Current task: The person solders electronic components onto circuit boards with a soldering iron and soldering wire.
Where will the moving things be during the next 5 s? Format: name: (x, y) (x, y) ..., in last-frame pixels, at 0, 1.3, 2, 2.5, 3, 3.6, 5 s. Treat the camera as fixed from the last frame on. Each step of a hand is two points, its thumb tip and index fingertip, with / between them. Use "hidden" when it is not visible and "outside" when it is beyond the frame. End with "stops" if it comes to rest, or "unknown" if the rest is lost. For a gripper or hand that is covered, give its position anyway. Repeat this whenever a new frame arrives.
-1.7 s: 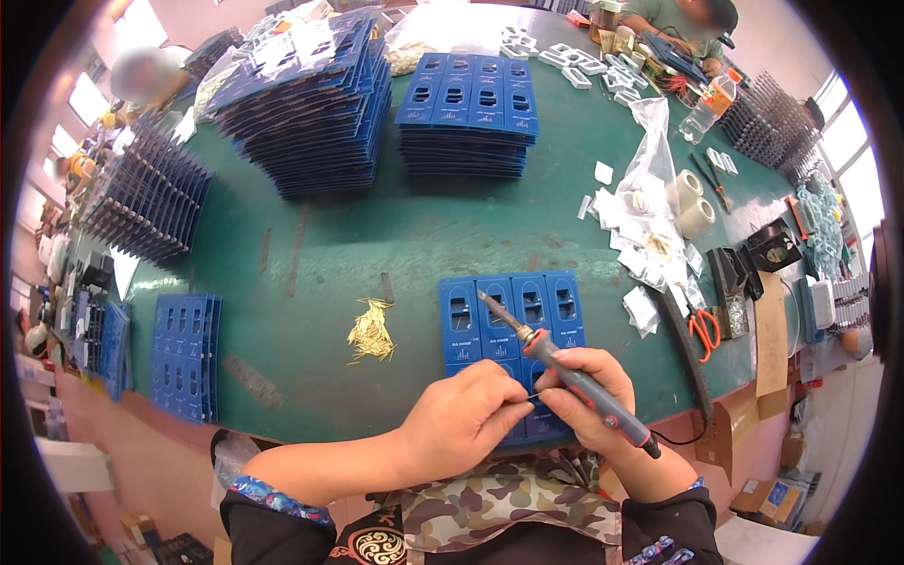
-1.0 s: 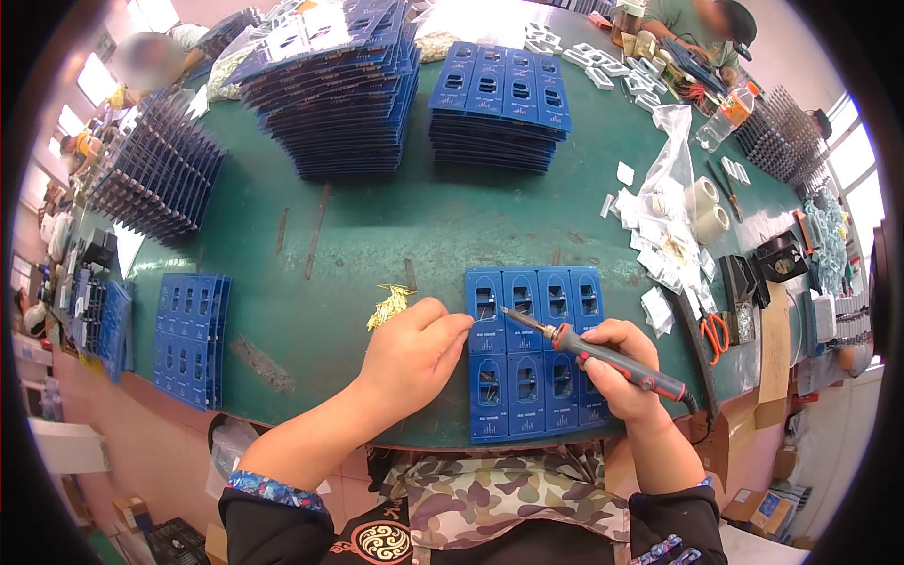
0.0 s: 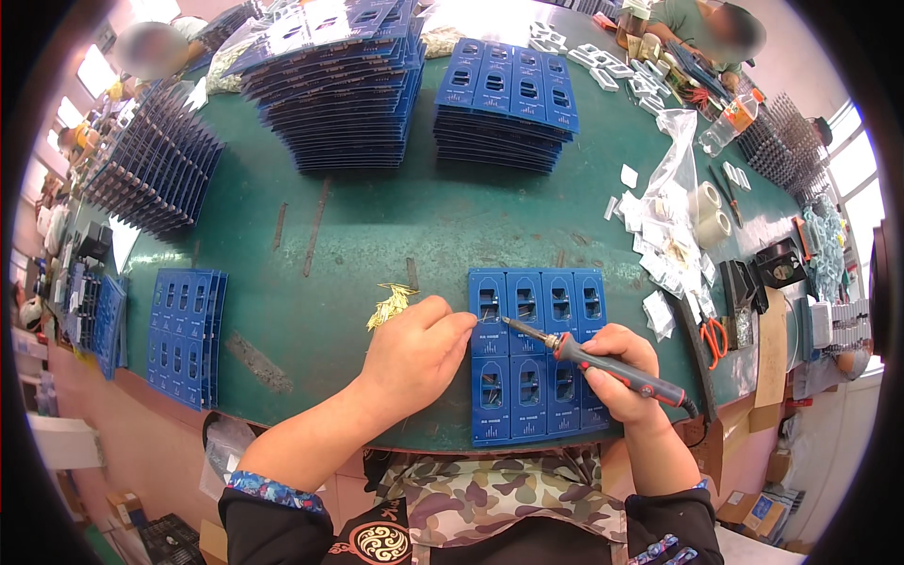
gray and red soldering iron: (597, 363) (602, 355) (601, 358) (605, 356) (627, 334) (602, 360) (607, 332)
thin silver solder wire: (482, 319) (487, 307) (481, 303) (479, 302) (478, 301) (481, 304) hidden
right hand: (586, 373)/(586, 352) (591, 364)/(590, 340) (592, 365)/(581, 345) (593, 361)/(581, 342) (613, 350)/(602, 325) (591, 366)/(579, 345) (592, 341)/(566, 331)

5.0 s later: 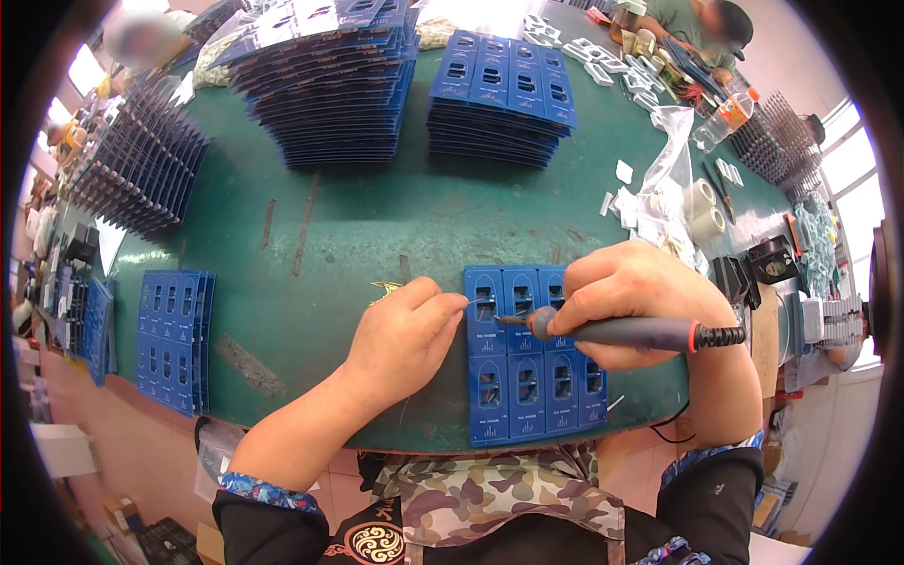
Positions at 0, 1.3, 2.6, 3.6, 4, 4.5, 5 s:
gray and red soldering iron: (607, 331) (593, 338) (591, 346) (590, 348) (588, 352) (605, 342) (601, 331)
thin silver solder wire: hidden (482, 299) (485, 303) (484, 303) (486, 304) (487, 333) (507, 384)
right hand: (592, 340)/(566, 330) (582, 351)/(585, 328) (579, 357)/(582, 335) (578, 360)/(583, 336) (575, 361)/(579, 339) (602, 361)/(606, 331) (607, 357)/(611, 323)

